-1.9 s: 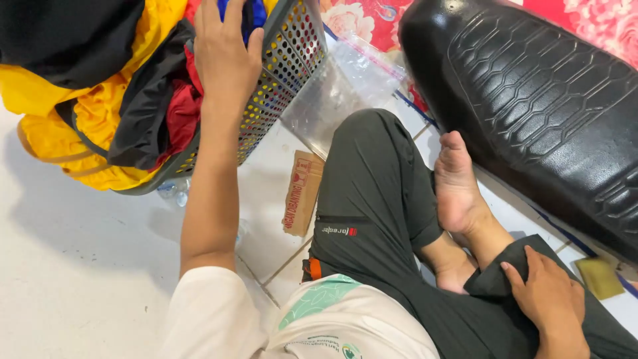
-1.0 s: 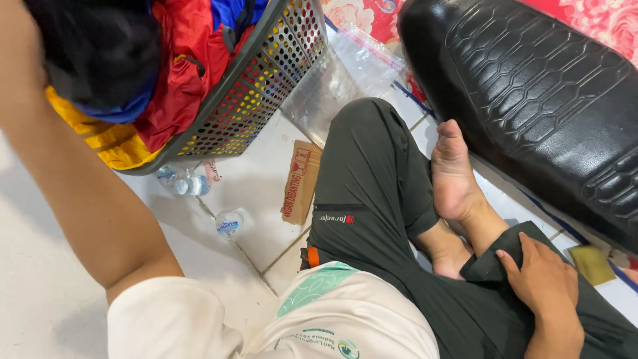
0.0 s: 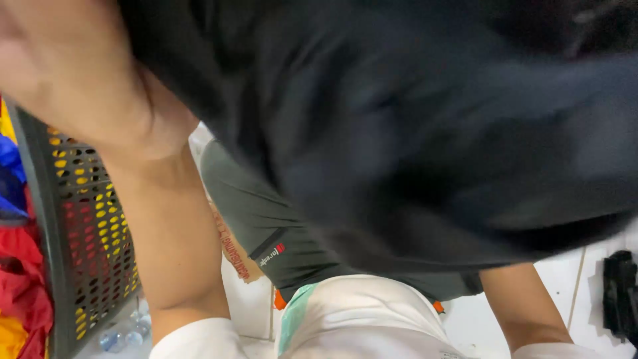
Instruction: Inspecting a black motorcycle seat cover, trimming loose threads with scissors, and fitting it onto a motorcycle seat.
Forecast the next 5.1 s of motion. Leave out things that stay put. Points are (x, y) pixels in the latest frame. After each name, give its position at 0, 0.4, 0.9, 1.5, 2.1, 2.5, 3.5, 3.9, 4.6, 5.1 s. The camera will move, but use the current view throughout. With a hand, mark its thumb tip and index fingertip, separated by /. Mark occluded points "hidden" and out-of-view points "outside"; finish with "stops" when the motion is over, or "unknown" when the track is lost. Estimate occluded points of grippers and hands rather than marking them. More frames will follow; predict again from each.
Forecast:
black fabric seat cover: (399, 130) (389, 106) (366, 101) (369, 99) (384, 93) (386, 107) (381, 119) (361, 88) (351, 99) (346, 98)
left hand: outside (291, 86)/(292, 81) (287, 80)/(284, 72) (273, 70)/(274, 66) (371, 114)/(366, 100) (365, 115)/(366, 118) (352, 135)/(349, 113) (330, 125)/(333, 132) (345, 131)/(348, 133) (350, 140)/(361, 151)
right hand: (412, 166)/(418, 144) (420, 170)/(424, 151) (443, 43)/(439, 24) (449, 56)/(451, 39) (424, 76)/(422, 71) (416, 109)/(403, 100) (402, 122)/(410, 107) (406, 106)/(407, 122) (370, 135)/(378, 136) (370, 133)/(370, 144)

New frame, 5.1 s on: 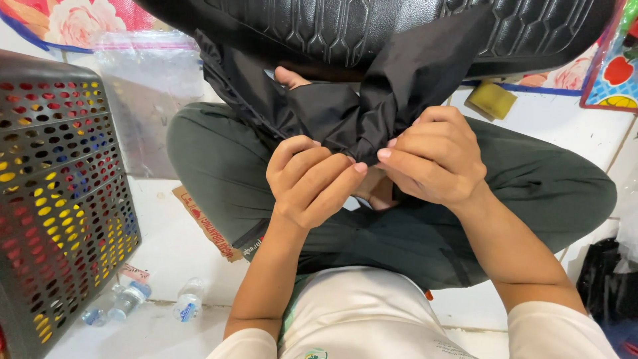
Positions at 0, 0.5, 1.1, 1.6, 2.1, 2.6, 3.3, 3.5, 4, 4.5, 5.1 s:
black fabric seat cover: (359, 110) (349, 116) (359, 128) (353, 141) (364, 152) (383, 146) (391, 144) (390, 144) (385, 143) (356, 135) (342, 126)
left hand: (358, 161)/(369, 168) (359, 162)/(363, 171) (349, 142)/(351, 155) (329, 127)/(341, 127) (329, 132)/(342, 144) (363, 169)/(351, 155) (369, 176)/(361, 150) (372, 182)/(363, 151) (367, 169)/(354, 149) (313, 129)/(302, 152) (288, 126)/(306, 120)
right hand: (380, 141)/(379, 153) (370, 157)/(376, 161) (390, 134)/(391, 113) (380, 125)/(380, 121) (423, 99)/(415, 106) (440, 83)/(434, 86) (452, 83)/(446, 87) (453, 82)/(447, 86) (457, 85)/(449, 86) (398, 180)/(378, 121) (353, 167)/(340, 154)

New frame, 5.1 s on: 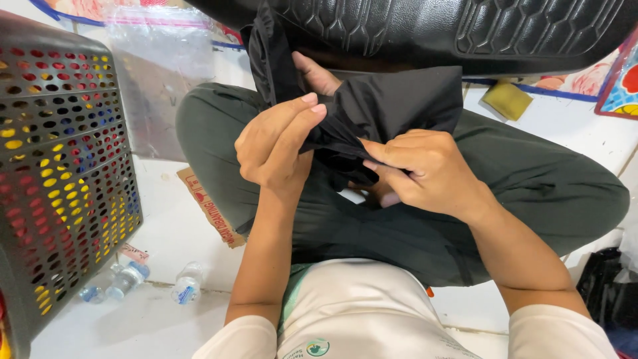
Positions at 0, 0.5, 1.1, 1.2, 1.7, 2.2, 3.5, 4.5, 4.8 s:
black fabric seat cover: (364, 115) (355, 126) (356, 138) (365, 128) (374, 103) (361, 120) (362, 107) (361, 102) (370, 92)
left hand: (312, 109)/(329, 105) (296, 107)/(308, 111) (318, 86)/(327, 96) (323, 128)/(325, 91) (305, 103)/(325, 71) (307, 90)/(318, 83) (316, 100)/(295, 67) (337, 121)/(337, 91) (359, 130)/(364, 98)
right hand: (370, 159)/(358, 144) (339, 182)/(344, 178) (403, 149)/(392, 139) (431, 123)/(418, 99) (423, 131)/(405, 127) (348, 170)/(333, 161) (422, 128)/(411, 111) (389, 132)/(402, 102) (366, 145)/(381, 136)

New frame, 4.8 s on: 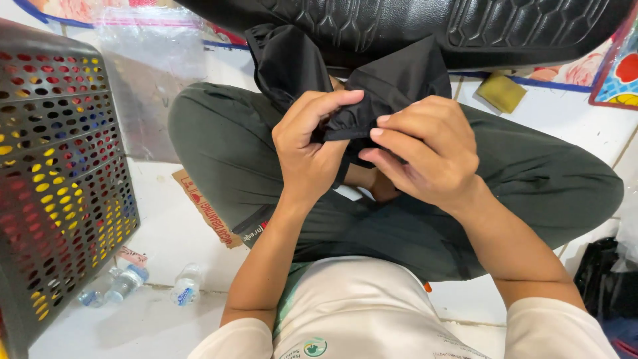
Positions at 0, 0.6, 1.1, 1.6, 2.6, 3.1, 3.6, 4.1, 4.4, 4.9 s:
black fabric seat cover: (364, 90) (375, 104) (376, 112) (380, 116) (392, 116) (371, 120) (349, 117) (326, 119) (323, 100) (362, 88)
left hand: (354, 128)/(357, 96) (355, 137)/(347, 126) (350, 145)/(343, 138) (321, 126)/(319, 117) (320, 125)/(324, 102) (302, 111)/(293, 78) (258, 82)/(220, 83) (180, 94)/(147, 113) (190, 96)/(151, 114) (317, 121)/(301, 124)
right hand: (361, 143)/(376, 134) (398, 132)/(399, 124) (422, 113)/(415, 112) (455, 86)/(453, 80) (484, 58)/(485, 54) (436, 126)/(427, 99) (381, 118)/(392, 124) (426, 98)/(443, 122) (467, 66)/(484, 79) (389, 111)/(415, 112)

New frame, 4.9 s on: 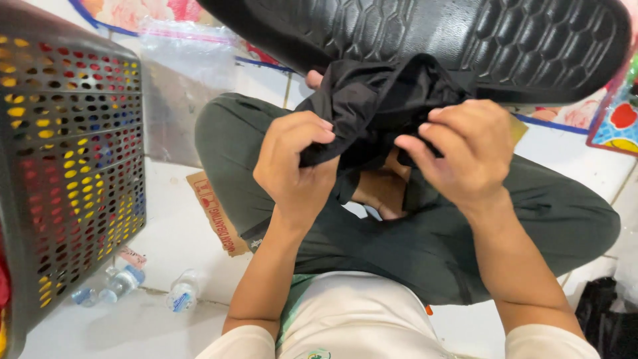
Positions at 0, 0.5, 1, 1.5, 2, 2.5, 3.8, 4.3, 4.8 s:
black fabric seat cover: (379, 105) (407, 107) (390, 99) (384, 94) (381, 71) (371, 65) (408, 71) (403, 68) (420, 59)
left hand: (336, 133)/(324, 133) (387, 129)/(391, 139) (322, 120)/(308, 116) (300, 119)/(273, 114) (247, 110)/(213, 107) (272, 116)/(250, 106) (347, 122)/(332, 119) (319, 124)/(309, 94) (311, 121)/(306, 93)
right hand: (400, 127)/(426, 130) (447, 143)/(437, 156) (468, 117)/(493, 135) (478, 112)/(496, 131) (532, 100)/(539, 95) (504, 77)/(515, 69) (476, 120)/(473, 138) (493, 120)/(490, 142) (544, 107)/(542, 125)

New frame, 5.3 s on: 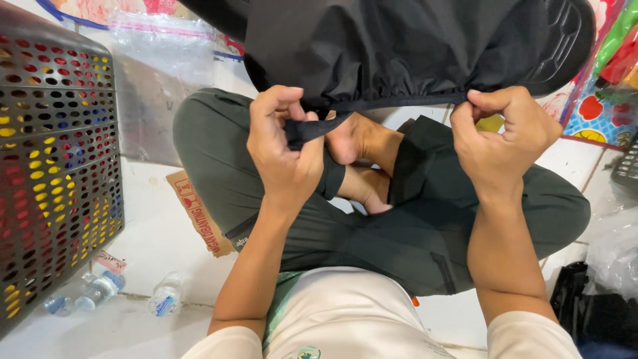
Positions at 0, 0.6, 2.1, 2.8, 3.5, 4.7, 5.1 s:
black fabric seat cover: (394, 52) (381, 48) (360, 61) (359, 62) (343, 53) (378, 56) (391, 57)
left hand: (315, 117)/(295, 91) (329, 117)/(307, 88) (331, 111)/(291, 91) (311, 105)/(289, 86) (226, 86)/(205, 72) (207, 104)/(163, 70) (236, 102)/(177, 61)
right hand: (472, 97)/(477, 103) (455, 98)/(461, 99) (384, 129)/(393, 137) (394, 121)/(399, 129) (479, 94)/(481, 113) (575, 59)/(573, 57) (590, 42)/(586, 37)

